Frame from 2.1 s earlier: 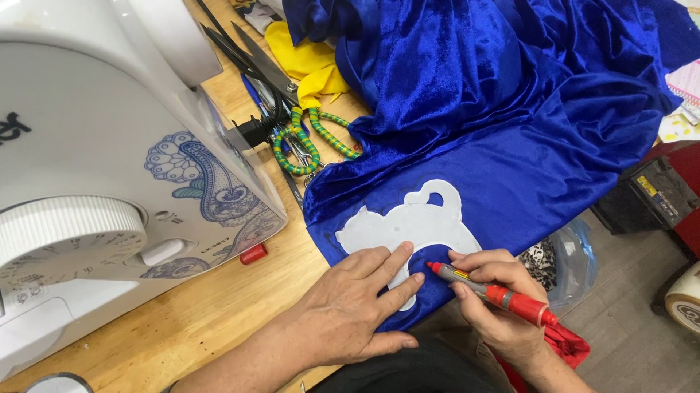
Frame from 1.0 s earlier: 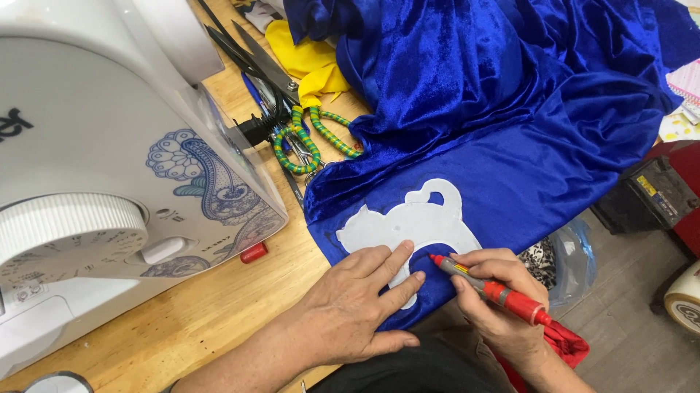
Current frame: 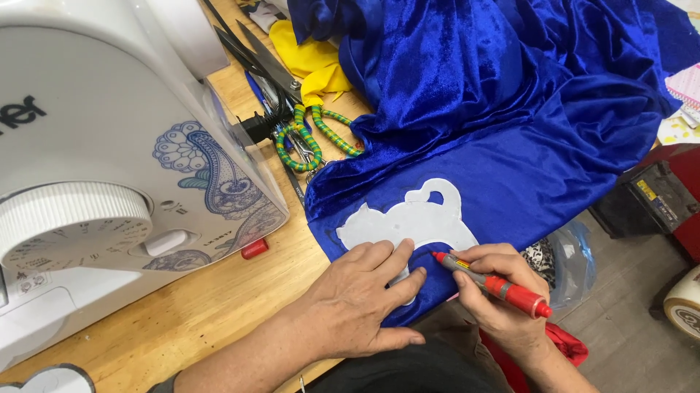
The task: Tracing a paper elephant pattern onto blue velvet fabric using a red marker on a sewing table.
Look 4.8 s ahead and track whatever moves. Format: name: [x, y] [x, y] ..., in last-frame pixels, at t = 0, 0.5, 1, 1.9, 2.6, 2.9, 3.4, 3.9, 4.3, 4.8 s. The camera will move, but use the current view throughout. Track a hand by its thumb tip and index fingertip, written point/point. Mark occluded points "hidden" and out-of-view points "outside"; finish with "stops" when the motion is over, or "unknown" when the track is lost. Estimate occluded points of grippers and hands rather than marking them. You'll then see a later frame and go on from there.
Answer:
red marker: [492, 284] [495, 283] [499, 282] [515, 279] [508, 277] [501, 277] [502, 278] [500, 275] [498, 276] [506, 278]
left hand: [424, 342]/[421, 273] [431, 346]/[429, 269] [434, 349]/[428, 269] [435, 349]/[427, 271] [440, 346]/[436, 262] [442, 345]/[433, 264] [444, 345]/[433, 265] [443, 343]/[433, 265] stops
right hand: [454, 276]/[471, 272] [458, 274]/[475, 270] [460, 274]/[477, 270] [477, 267]/[494, 268] [471, 271]/[486, 267] [463, 272]/[478, 266] [463, 273]/[479, 267] [462, 268]/[478, 266] [458, 271]/[474, 266] [469, 272]/[483, 269]

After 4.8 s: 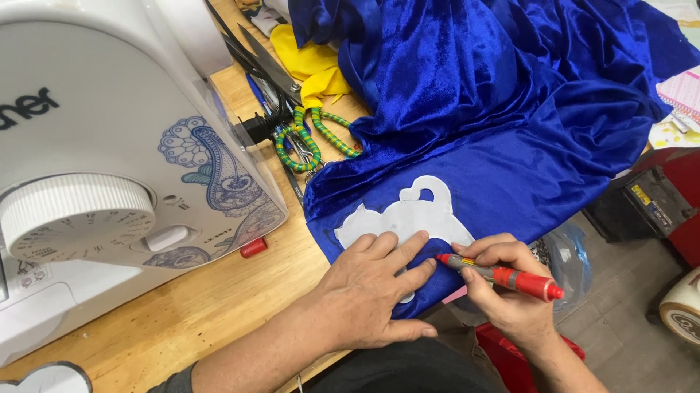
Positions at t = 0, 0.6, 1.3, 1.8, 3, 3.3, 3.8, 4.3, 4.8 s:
red marker: [501, 276] [534, 249] [529, 243] [495, 232] [480, 233] stops
left hand: [434, 337]/[433, 262] [427, 315]/[418, 250] [396, 289]/[417, 249] [397, 294]/[422, 254] [391, 282]/[420, 255] [393, 280]/[420, 255] [393, 291]/[409, 262] [395, 272]/[388, 276] [396, 271]/[398, 266]
right hand: [465, 270]/[478, 267] [501, 242]/[519, 237] [499, 245]/[503, 228] [468, 235]/[473, 217] [458, 237]/[458, 220] [457, 238]/[457, 221] [457, 239]/[459, 220] stops

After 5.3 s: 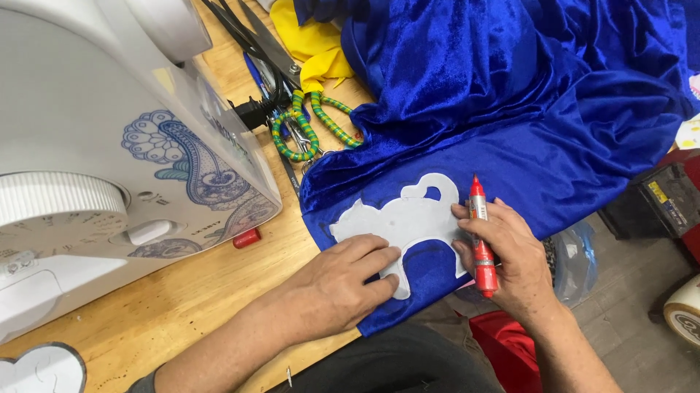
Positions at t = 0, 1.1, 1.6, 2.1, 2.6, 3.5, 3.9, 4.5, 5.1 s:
red marker: [481, 237] [481, 237] [483, 239] [517, 234] [509, 245] [503, 272] [478, 289] [474, 293] [479, 288]
left hand: [388, 285]/[389, 281] [390, 283]/[383, 284] [396, 293]/[415, 240] stops
right hand: [453, 246]/[460, 224] [453, 247]/[459, 226] [455, 249]/[460, 225] [482, 242]/[501, 217] [465, 254]/[490, 228] [466, 272]/[475, 260] [445, 285]/[458, 278] [439, 294]/[453, 285] [446, 283]/[461, 276]

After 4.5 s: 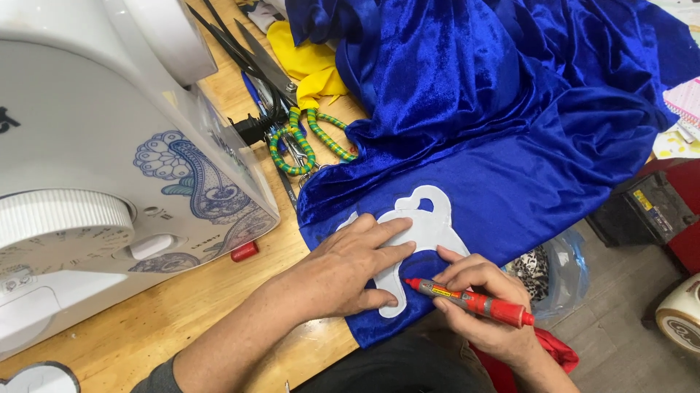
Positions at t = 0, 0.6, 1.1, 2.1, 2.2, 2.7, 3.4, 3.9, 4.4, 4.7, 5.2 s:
right hand: [435, 301]/[449, 292] [442, 291]/[456, 284] [443, 291]/[459, 286] [446, 285]/[463, 286] [444, 286]/[461, 285] [439, 288]/[458, 287] [434, 296]/[447, 294] [434, 295]/[450, 294] [432, 294]/[447, 293] [433, 294]/[448, 291] [432, 303]/[449, 300]

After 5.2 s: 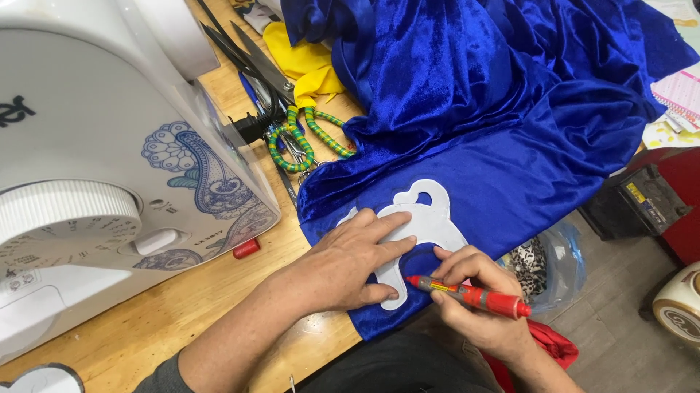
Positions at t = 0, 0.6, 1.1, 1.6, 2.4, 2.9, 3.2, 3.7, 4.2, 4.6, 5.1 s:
red marker: [468, 295] [469, 289] [496, 288] [494, 277] [507, 281] [504, 282] [502, 279] [507, 279] [509, 280] [508, 280] [499, 281]
left hand: [392, 300]/[414, 242] [392, 300]/[415, 242] [392, 299]/[419, 242] [393, 297]/[426, 242] stops
right hand: [433, 292]/[449, 288] [433, 281]/[447, 279] [462, 277]/[475, 274] [458, 270]/[474, 270] [471, 269]/[483, 273] [469, 271]/[482, 274] [465, 269]/[478, 272] [470, 267]/[483, 272] [470, 267]/[485, 273] [474, 269]/[485, 274] [463, 271]/[474, 270]

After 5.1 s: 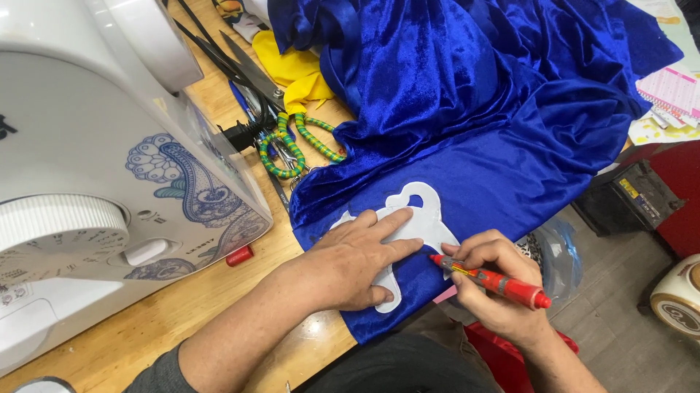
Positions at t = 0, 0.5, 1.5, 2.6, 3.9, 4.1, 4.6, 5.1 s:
red marker: [490, 281] [491, 280] [473, 283] [489, 277] [507, 281] [499, 279] [500, 278] [508, 286]
right hand: [455, 272]/[465, 271] [454, 272]/[465, 271] [437, 277]/[451, 274] [453, 266]/[467, 270] [468, 274]/[482, 276] [464, 270]/[477, 270] [465, 270]/[479, 271] [467, 277]/[481, 280]

